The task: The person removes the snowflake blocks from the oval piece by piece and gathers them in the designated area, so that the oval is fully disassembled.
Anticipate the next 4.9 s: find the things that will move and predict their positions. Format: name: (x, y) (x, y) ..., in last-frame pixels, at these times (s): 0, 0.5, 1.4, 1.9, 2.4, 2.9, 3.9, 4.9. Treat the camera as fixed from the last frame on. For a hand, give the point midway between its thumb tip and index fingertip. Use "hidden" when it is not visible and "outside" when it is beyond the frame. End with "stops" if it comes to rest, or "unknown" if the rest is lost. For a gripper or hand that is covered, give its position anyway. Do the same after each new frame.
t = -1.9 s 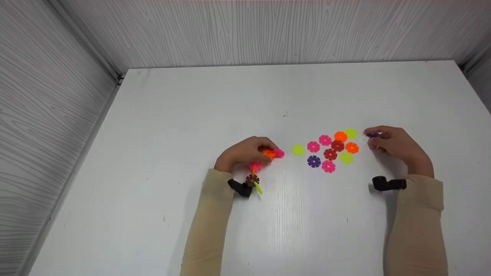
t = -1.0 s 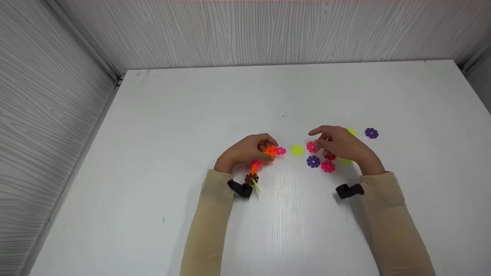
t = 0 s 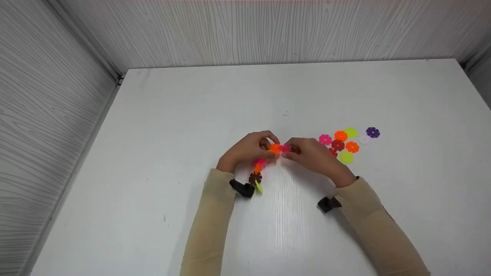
pink snowflake block: (285, 149) (288, 150) (291, 147) (301, 139) (329, 129) (354, 129) (388, 145) (379, 145)
right hand: (280, 151) (281, 151) (285, 146) (297, 135) (325, 124) (351, 124) (384, 140) (378, 139)

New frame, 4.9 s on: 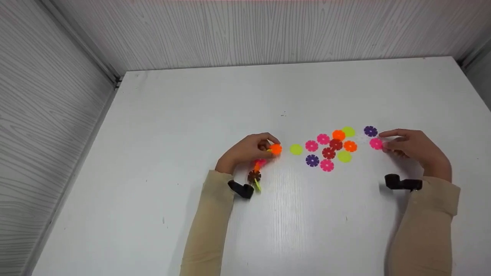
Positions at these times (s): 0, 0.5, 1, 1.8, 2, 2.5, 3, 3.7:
brown snowflake block: (255, 176) (253, 175) (253, 174) (252, 173) (251, 173) (251, 170) (249, 165) (248, 161)
yellow snowflake block: (258, 185) (256, 184) (256, 183) (253, 181) (251, 180) (251, 178) (246, 171) (245, 168)
right hand: (376, 137) (358, 125) (318, 129) (278, 151) (277, 150) (278, 148) (280, 151) (283, 144)

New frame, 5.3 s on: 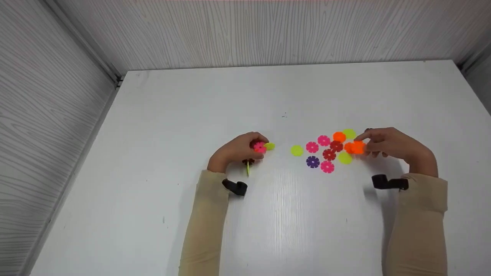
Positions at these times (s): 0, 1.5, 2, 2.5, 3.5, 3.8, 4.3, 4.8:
orange snowflake block: (358, 147) (366, 154) stops
yellow snowflake block: (269, 146) (272, 145) (272, 145) (277, 146) (290, 150) (290, 150) (299, 143) (315, 140)
pink snowflake block: (260, 147) (262, 147) (263, 147) (267, 147) (280, 151) (281, 152) (274, 145) (272, 146)
orange snowflake block: hidden hidden hidden (262, 149) (274, 153) (275, 153) (268, 148) (266, 148)
brown snowflake block: (248, 161) (249, 160) (251, 160) (255, 159) (267, 163) (266, 164) (261, 159) (259, 159)
yellow snowflake block: (248, 168) (249, 166) (250, 167) (254, 165) (264, 170) (264, 169) (260, 164) (257, 164)
left hand: (262, 147) (263, 145) (261, 145) (267, 145) (279, 149) (279, 150) (273, 145) (270, 144)
right hand: (357, 141) (351, 134) (328, 129) (297, 140) (285, 150) (287, 150) (294, 144) (309, 136)

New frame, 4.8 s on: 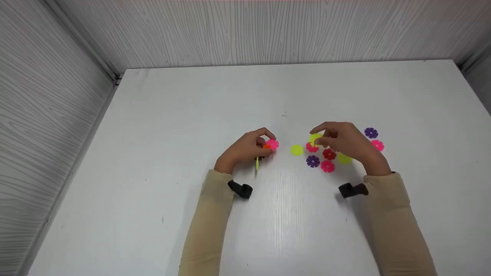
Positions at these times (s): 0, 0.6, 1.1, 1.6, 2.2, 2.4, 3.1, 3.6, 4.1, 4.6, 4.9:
yellow snowflake block: (315, 140) (335, 144) (354, 153) (360, 162) stops
pink snowflake block: (272, 145) (272, 146) (271, 146) (271, 147) (272, 147) (272, 147) (275, 145) (278, 147) (282, 150) stops
right hand: (309, 135) (334, 139) (352, 146) (358, 156) (352, 143) (342, 135) (308, 133) (298, 134) (282, 147) stops

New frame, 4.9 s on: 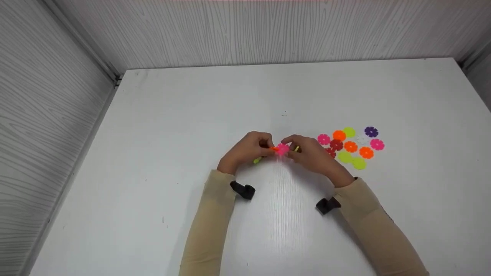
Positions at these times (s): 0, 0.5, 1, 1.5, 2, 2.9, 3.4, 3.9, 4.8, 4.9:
pink snowflake block: (282, 150) (281, 152) (286, 149) (299, 144) (322, 155) (345, 166) (343, 169) stops
orange snowflake block: (274, 149) (273, 148) (272, 146) (269, 144) (270, 145) (270, 148) (270, 148) (271, 147) (287, 145) (289, 145)
brown snowflake block: hidden hidden hidden (261, 144) (261, 145) (262, 146) (262, 146) (262, 147) (278, 144) (280, 144)
yellow snowflake block: (258, 160) hidden hidden hidden hidden (255, 148) (255, 148) (255, 150) (271, 147) (273, 147)
left hand: (270, 149) (271, 147) (273, 146) (272, 147) (268, 147) (263, 147) (261, 147) (263, 147) (279, 144) (281, 144)
right hand: (280, 146) (281, 147) (285, 143) (299, 138) (322, 147) (342, 158) (340, 160) (337, 147) (302, 140) (298, 141)

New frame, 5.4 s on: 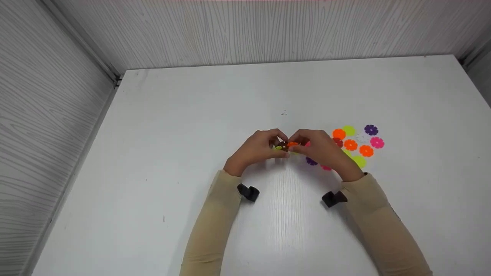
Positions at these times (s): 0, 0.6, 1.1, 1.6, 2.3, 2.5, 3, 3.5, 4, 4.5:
orange snowflake block: (292, 144) (292, 143) (296, 143) (295, 143) (293, 152) (295, 155) (296, 159) stops
brown snowflake block: (283, 146) (284, 145) (276, 140) (272, 138) (272, 139) (272, 140) (272, 139) (274, 140) (283, 146) (290, 144)
yellow snowflake block: (277, 148) (278, 147) (269, 142) (265, 141) (266, 143) (266, 143) (266, 142) (268, 143) (276, 146) (281, 144)
left hand: (286, 146) (286, 144) (277, 139) (274, 138) (271, 139) (272, 140) (271, 139) (273, 140) (280, 144) (280, 146)
right hand: (285, 143) (289, 143) (291, 140) (292, 139) (292, 145) (292, 148) (294, 153) (296, 141) (290, 141) (282, 145)

